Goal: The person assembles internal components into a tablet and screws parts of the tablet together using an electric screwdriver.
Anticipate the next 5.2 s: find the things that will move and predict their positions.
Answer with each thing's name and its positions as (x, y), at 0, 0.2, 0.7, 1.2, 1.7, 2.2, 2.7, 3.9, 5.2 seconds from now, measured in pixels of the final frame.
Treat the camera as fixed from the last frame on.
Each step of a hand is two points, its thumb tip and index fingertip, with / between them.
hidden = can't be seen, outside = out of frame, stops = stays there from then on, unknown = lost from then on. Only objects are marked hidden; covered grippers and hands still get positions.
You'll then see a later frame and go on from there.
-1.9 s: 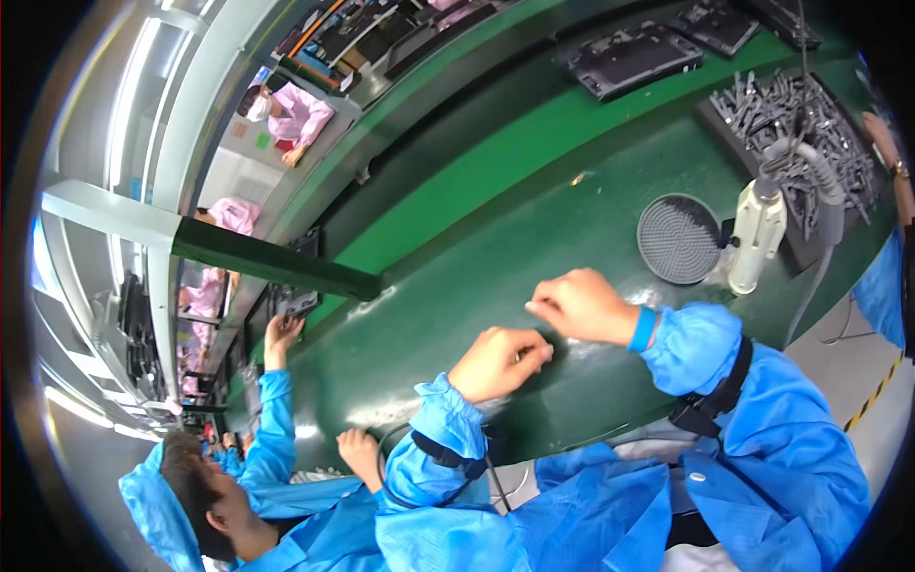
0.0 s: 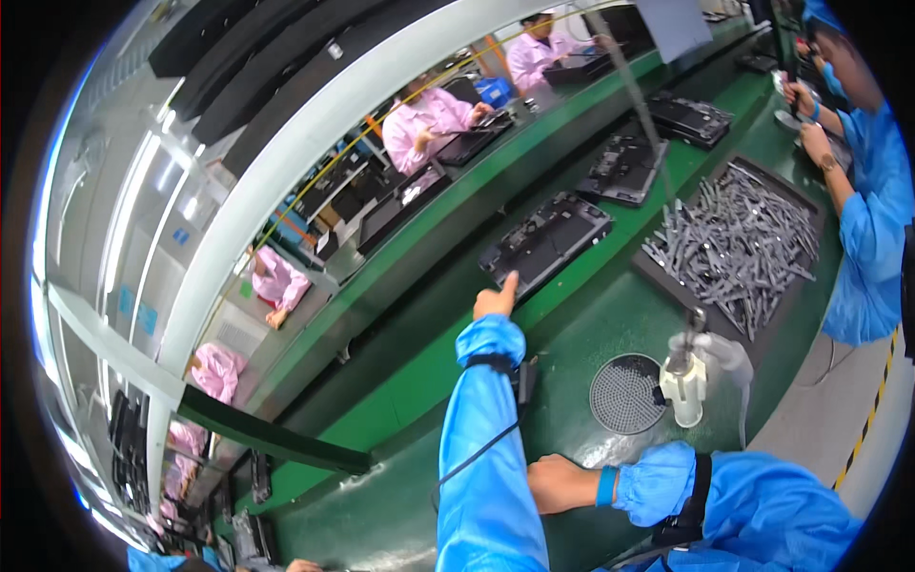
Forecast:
open gray tablet chassis: (548, 243) (545, 240) (490, 330) (512, 454) (523, 430) stops
left hand: (518, 278)/(497, 297) (523, 268)/(496, 285) (459, 367)/(465, 375) (513, 508)/(525, 508) (423, 391)/(419, 397) (495, 374)/(491, 380) (445, 479)/(445, 483) (509, 490)/(506, 492) (557, 511)/(552, 502)
right hand: (519, 497)/(523, 487) (517, 497)/(519, 486) (510, 446)/(512, 436) (554, 432)/(556, 390) (484, 550)/(499, 529) (455, 540)/(475, 528) (567, 427)/(569, 401) (559, 467)/(543, 454) (579, 458)/(574, 452)

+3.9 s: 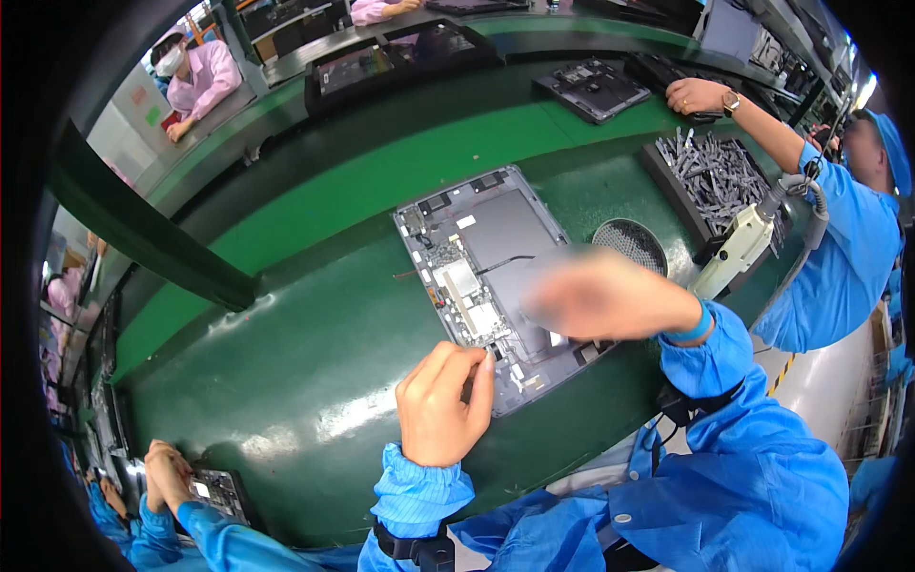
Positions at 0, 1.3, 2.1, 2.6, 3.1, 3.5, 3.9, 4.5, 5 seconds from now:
cream electric screwdriver: (735, 252) (735, 252) (693, 208) (660, 216) (635, 218) (692, 232) (646, 262) (644, 265) (626, 286)
left hand: (480, 356)/(475, 358) (524, 397)/(527, 383) (508, 387)/(509, 366) (502, 400)/(503, 373) (496, 402)/(495, 369) (532, 380)/(528, 351) (531, 378)/(524, 353) (518, 387)/(517, 355) (516, 385)/(515, 357)
right hand: (562, 331)/(539, 310) (598, 320)/(593, 310) (683, 192)/(655, 213) (642, 212)/(627, 236) (612, 220)/(599, 217) (695, 215)/(653, 213) (625, 286)/(566, 269) (608, 296)/(537, 291) (557, 326)/(526, 310)

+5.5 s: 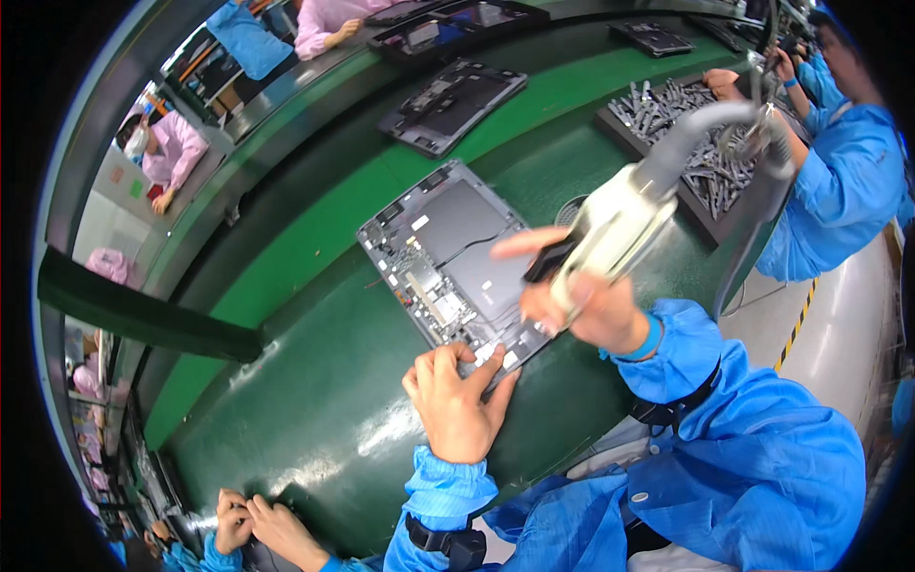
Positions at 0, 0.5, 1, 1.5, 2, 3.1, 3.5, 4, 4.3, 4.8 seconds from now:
open gray tablet chassis: (455, 267) (455, 267) (455, 267) (455, 267) (455, 267) (469, 272) (463, 275) (471, 262) (472, 278) (414, 212)
open gray tablet chassis: (453, 106) (453, 106) (453, 106) (453, 106) (453, 106) (453, 106) (453, 106) (453, 106) (382, 155) (336, 140)
cream electric screwdriver: (612, 236) (654, 160) (636, 165) (581, 260) (503, 320) (694, 192) stops
left hand: (509, 380)/(499, 355) (494, 393)/(485, 362) (494, 400)/(484, 363) (492, 396)/(485, 361) (495, 392)/(489, 364) (483, 363)/(433, 365) (458, 381)/(436, 374) (418, 318)/(412, 335) (363, 198)/(338, 219) (303, 176)/(309, 180)
right hand: (570, 277)/(504, 258) (593, 180)/(584, 193) (573, 190)/(572, 205) (566, 282)/(497, 284) (501, 342)/(466, 331) (613, 324)/(610, 296) (575, 335)/(557, 318) (568, 319)/(562, 286) (561, 343)/(547, 311) (493, 227)/(479, 232)

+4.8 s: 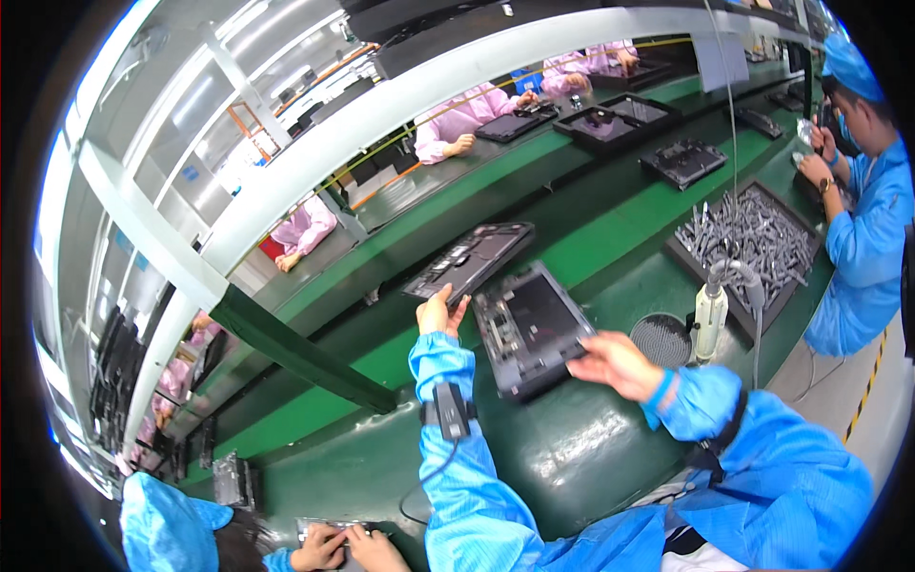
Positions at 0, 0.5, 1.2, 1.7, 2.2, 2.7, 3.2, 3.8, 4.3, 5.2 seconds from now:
open gray tablet chassis: (532, 329) (481, 295) stops
open gray tablet chassis: (470, 262) (524, 372) (564, 394) (570, 388) stops
cream electric screwdriver: (709, 322) (709, 322) (709, 322) (709, 322) (709, 322) (709, 322) (709, 322) (709, 322) (698, 284) (685, 292)
small black speaker module: hidden (518, 378) (569, 397) (603, 437) (585, 454) (602, 463) (591, 464) hidden hidden hidden
left hand: (445, 286)/(448, 289) (555, 437)/(544, 428) (531, 430)/(516, 418) (550, 443)/(526, 424) (576, 468)/(568, 452) (592, 472)/(585, 454) stops
right hand: (584, 341)/(574, 343) (560, 376)/(562, 330) (581, 405)/(571, 381) (604, 430)/(603, 426) (606, 436)/(605, 426) (618, 410)/(622, 405) (607, 452)/(606, 448) (699, 332)/(733, 297) (678, 277)/(664, 289) (659, 293)/(648, 299)

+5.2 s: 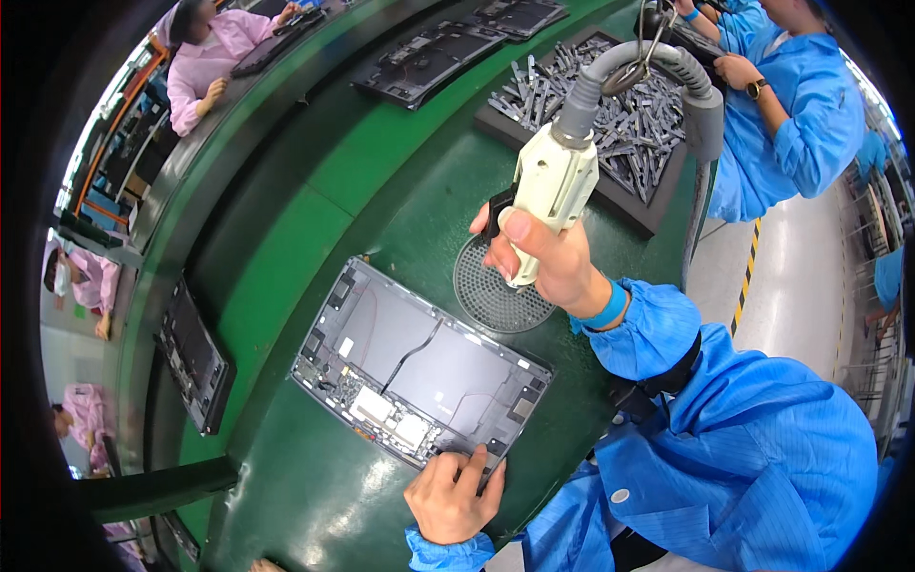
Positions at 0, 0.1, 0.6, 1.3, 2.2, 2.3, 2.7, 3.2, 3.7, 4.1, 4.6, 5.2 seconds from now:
open gray tablet chassis: (420, 368) (420, 368) (420, 368) (420, 368) (420, 368) (420, 368) (420, 368) (420, 368) (420, 368) (420, 368) (420, 368) (402, 372)
cream electric screwdriver: (548, 197) (547, 198) (608, 247) (591, 399) (592, 215) (591, 219) (585, 226) (612, 294) (560, 389) (586, 423) (631, 198) (586, 251)
left hand: (496, 465)/(483, 453) (495, 469)/(482, 454) (498, 451)/(485, 438) (503, 447)/(485, 442) (496, 453)/(481, 442) (495, 454)/(482, 443) (498, 460)/(480, 444) (490, 466)/(466, 450) (490, 466)/(463, 451) (484, 465)/(463, 451) (484, 465)/(461, 455) (445, 465)/(437, 479)
right hand: (502, 217)/(481, 223) (500, 220)/(494, 224) (629, 267)/(501, 303) (548, 507)/(496, 456) (520, 241)/(506, 235) (518, 248)/(501, 241) (508, 262)/(494, 253) (527, 374)/(487, 355) (482, 500)/(457, 464) (468, 525)/(454, 494) (576, 223)/(554, 218) (519, 375)/(514, 336)

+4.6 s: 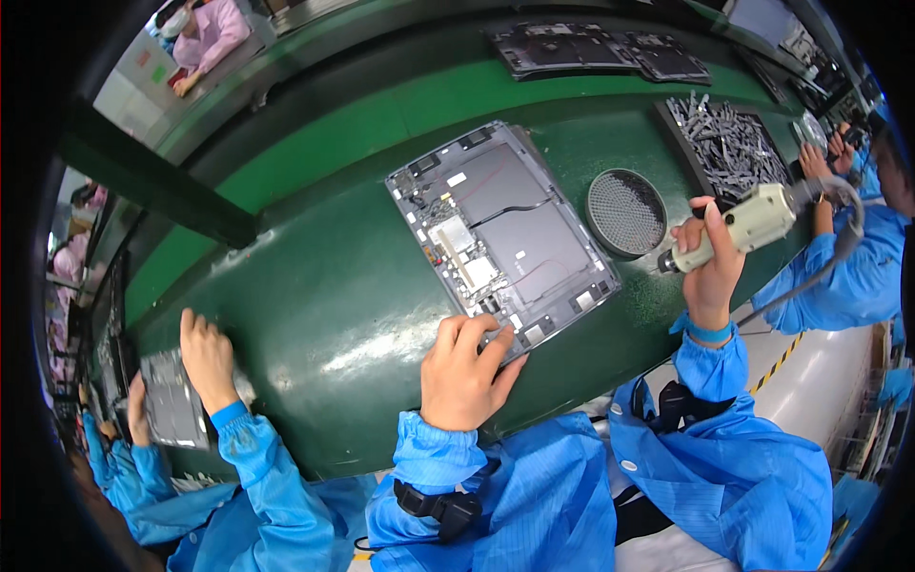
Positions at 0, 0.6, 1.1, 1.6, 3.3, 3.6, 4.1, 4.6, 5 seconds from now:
open gray tablet chassis: (500, 237) (493, 240) (427, 190) (337, 111) stops
left hand: (514, 360)/(509, 334) (478, 341)/(460, 351) (397, 258)/(393, 259) (468, 109)/(448, 112) (430, 147)/(447, 158) (438, 128)/(435, 145) (290, 139)/(317, 135) (430, 144)/(418, 145) (403, 247)/(416, 254)
right hand: (709, 209)/(692, 200) (594, 297)/(603, 268) (559, 324)/(556, 275) (533, 291)/(527, 270) (512, 406)/(513, 387) (475, 401)/(470, 366) (479, 358)/(461, 330) (466, 444)/(459, 391) (505, 396)/(489, 365)

